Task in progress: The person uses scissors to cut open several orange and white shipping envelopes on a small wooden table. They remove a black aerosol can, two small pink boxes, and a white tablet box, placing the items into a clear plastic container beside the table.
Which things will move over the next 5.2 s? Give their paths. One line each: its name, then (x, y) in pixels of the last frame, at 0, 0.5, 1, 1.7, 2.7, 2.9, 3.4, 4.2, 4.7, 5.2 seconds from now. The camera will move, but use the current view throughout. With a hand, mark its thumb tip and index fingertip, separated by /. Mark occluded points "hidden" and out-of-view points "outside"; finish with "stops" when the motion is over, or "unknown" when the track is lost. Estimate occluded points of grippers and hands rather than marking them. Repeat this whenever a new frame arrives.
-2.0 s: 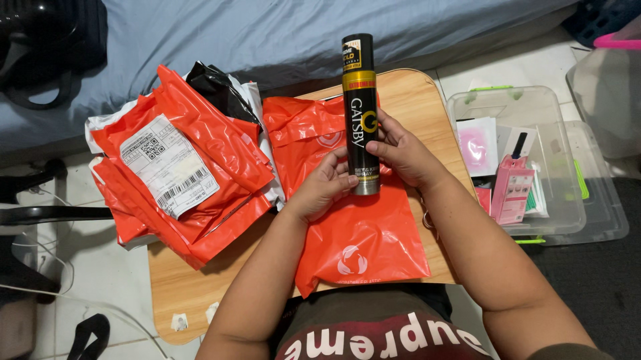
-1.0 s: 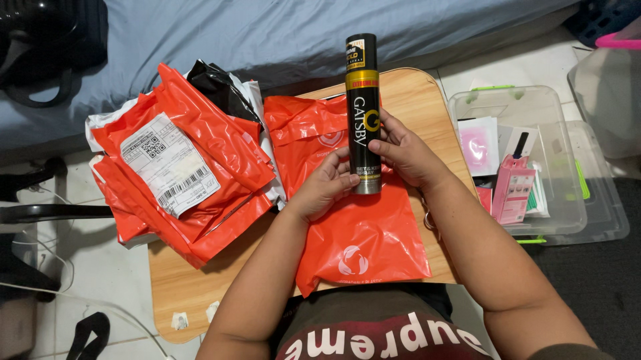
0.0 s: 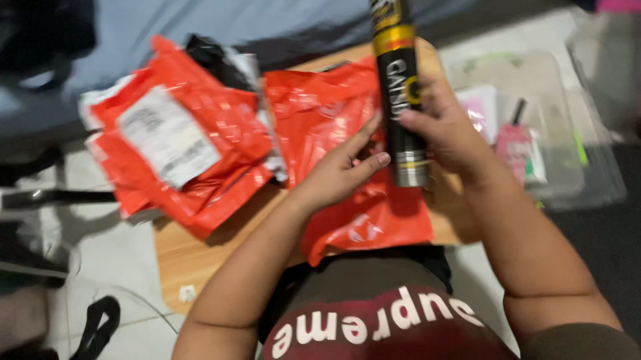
black Gatsby aerosol can: (400, 88) (554, 144) (476, 141) (471, 123) stops
orange mailer with large white label: (175, 132) (175, 132) (175, 132) (175, 132) (175, 132) (175, 132) (186, 123) (201, 107) (352, 119) (355, 123)
stack of orange, black and white mailers: (200, 138) (200, 138) (200, 138) (200, 138) (200, 138) (200, 138) (206, 127) (215, 123) (364, 126) (357, 129)
left hand: (383, 158)/(380, 115) (483, 194)/(486, 178) (481, 192)/(493, 178) (354, 154)/(356, 125) (264, 217)/(260, 206) (145, 182)/(125, 173) (178, 145)/(130, 152) (176, 113)/(143, 99) (327, 144)/(310, 123) (335, 131)/(300, 116)
right hand: (404, 114)/(407, 71) (526, 154)/(556, 142) (471, 150)/(500, 131) (428, 147)/(427, 123) (350, 181)/(339, 147) (317, 156)/(308, 126) (209, 108)/(236, 52) (222, 79)/(233, 25) (372, 105)/(388, 49) (370, 115)/(391, 79)

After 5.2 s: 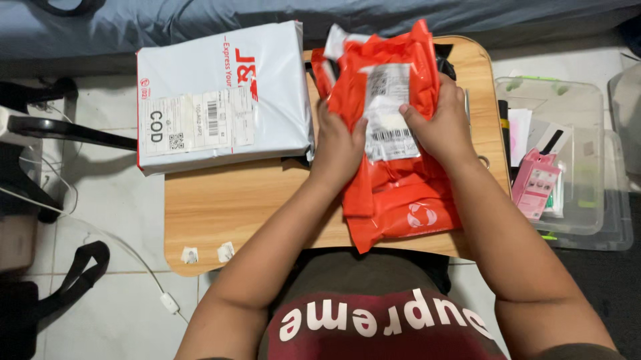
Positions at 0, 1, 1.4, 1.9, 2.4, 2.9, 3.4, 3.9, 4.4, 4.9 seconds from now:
orange mailer with large white label: (389, 115) (386, 96) (381, 94) (376, 99) (367, 97) (368, 104) (371, 93) (375, 115) (403, 90) (371, 85)
stack of orange, black and white mailers: (389, 122) (393, 99) (398, 98) stops
left hand: (364, 121)/(330, 100) (381, 157)/(364, 104) (352, 141)/(363, 122) (328, 147)/(345, 122) (370, 125)/(373, 115) (321, 130)/(314, 118) (332, 134)/(335, 122) (346, 97)/(333, 94) outside (424, 56)/(432, 38)
right hand: (404, 110)/(433, 74) (382, 131)/(398, 84) (403, 144)/(413, 110) (434, 160)/(430, 142) (470, 150)/(474, 143) (447, 145)/(451, 144) (408, 135)/(419, 139) (410, 148)/(430, 139) (386, 172)/(386, 170) (382, 166)/(377, 163)

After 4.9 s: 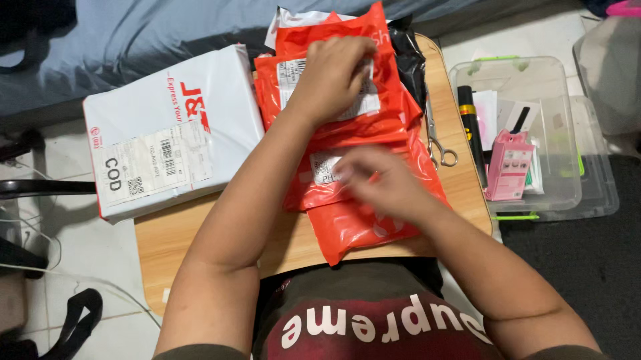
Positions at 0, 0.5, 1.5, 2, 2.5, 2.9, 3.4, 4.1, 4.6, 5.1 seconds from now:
metal scissors: (433, 136) (433, 136) (433, 136) (430, 132) (442, 124) (423, 111) (415, 74) (428, 53) (420, 183) (422, 176)
orange mailer with large white label: (329, 95) (327, 102) (331, 109) (326, 110) (326, 111) (324, 111) (327, 110) (332, 98) (329, 106) (330, 108)
left hand: (370, 62)/(374, 45) (375, 144)/(376, 90) (388, 168)/(381, 147) (375, 164)/(370, 155) (370, 155)/(369, 149) (357, 155)/(356, 150) (361, 162)/(359, 156) (365, 126)/(360, 124) (363, 144)/(357, 140) (354, 144)/(357, 136)
right hand: (346, 177)/(341, 173) (392, 160)/(390, 156) (379, 141)/(381, 143) (430, 145)/(437, 144) (435, 140)/(435, 127) (402, 141)/(410, 110) (389, 92)/(404, 78) (403, 62)/(418, 48) (411, 218)/(400, 200) (418, 213)/(399, 195)

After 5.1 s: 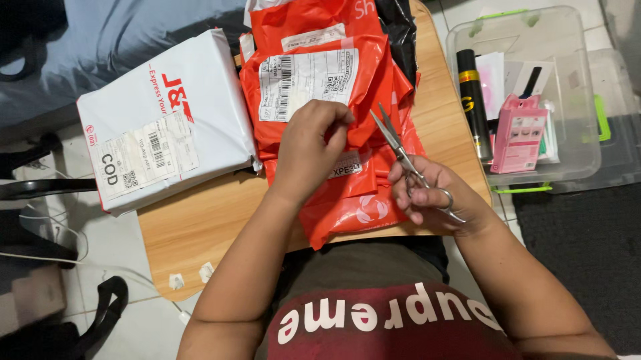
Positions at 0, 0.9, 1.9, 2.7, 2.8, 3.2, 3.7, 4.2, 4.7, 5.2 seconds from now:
metal scissors: (406, 160) (383, 174) (368, 166) (367, 160) (369, 157) (379, 151) (386, 137) (398, 124) (405, 113) (436, 133)
orange mailer with large white label: (312, 90) (317, 93) (319, 94) (320, 96) (319, 96) (325, 97) (324, 98) (328, 96) (327, 98) (309, 94)
left hand: (343, 126)/(344, 118) (341, 133)/(339, 124) (349, 131)/(344, 123) (351, 132)/(344, 125) (349, 132)/(344, 125) (350, 136)/(346, 127) (350, 132)/(348, 124) (349, 135)/(348, 127) (348, 136)/(347, 127) (358, 129)/(361, 122)
right hand: (415, 196)/(396, 178) (398, 201)/(386, 196) (362, 200)/(356, 187) (362, 186)/(353, 176) (360, 183)/(356, 174) (372, 170)/(362, 162) (372, 161)/(369, 152) (388, 144)/(380, 136) (395, 133)/(389, 129) (424, 173)/(445, 118)

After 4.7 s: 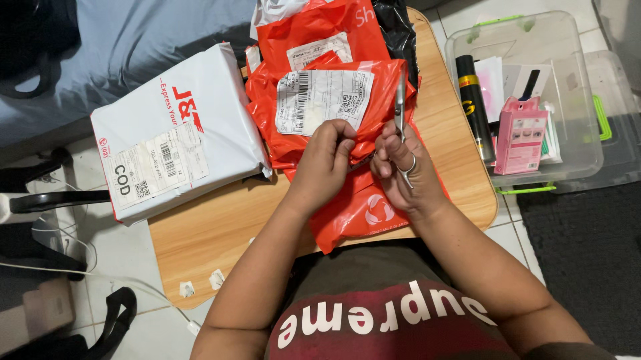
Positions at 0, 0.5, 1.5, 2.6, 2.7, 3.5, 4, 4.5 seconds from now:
metal scissors: (401, 118) (434, 136) (426, 118) (376, 167) stops
orange mailer with large white label: (327, 106) (312, 105) (315, 105) (279, 121) (269, 123) (269, 128) (207, 138) (207, 138)
small pink box with round window: hidden hidden hidden hidden hidden (413, 94) (314, 102) (324, 113)
left hand: (349, 141)/(348, 133) (358, 134)/(361, 128) (385, 114)/(360, 105) (358, 148)/(331, 102) (360, 148)/(328, 102) (352, 144)/(333, 108) (314, 120)/(293, 92) (325, 137)/(300, 93)
right hand: (394, 138)/(389, 134) (426, 175)/(444, 121) (427, 136)/(438, 130) (365, 150)/(355, 97) (360, 143)/(350, 90) (438, 133)/(444, 32) (354, 103)/(350, 58) (335, 147)/(342, 75)

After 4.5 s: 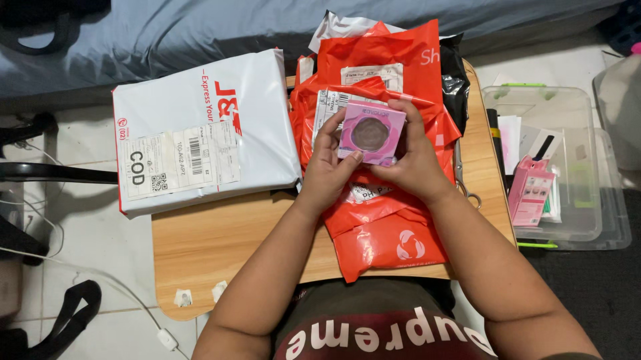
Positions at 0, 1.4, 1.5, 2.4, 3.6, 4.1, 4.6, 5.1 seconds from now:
orange mailer with large white label: (346, 120) (346, 120) (346, 120) (366, 128) (362, 136) (397, 133) (386, 135) (390, 148)
small pink box with round window: (372, 133) (281, 139) (278, 141) (270, 143) stops
small pink box with round window: hidden hidden hidden hidden hidden hidden (479, 143) (405, 119)
left hand: (360, 155)/(344, 111) (278, 160)/(256, 131) (274, 159)/(260, 135) (416, 159)/(409, 154) (393, 173)/(380, 134) (371, 159)/(340, 117) (340, 145)/(328, 113) (366, 162)/(350, 121)
right hand: (366, 167)/(390, 103) (320, 185)/(312, 113) (328, 181)/(322, 121) (424, 159)/(416, 150) (373, 108)/(352, 109) (437, 113)/(408, 108) (491, 137)/(490, 127) (430, 119)/(443, 77)

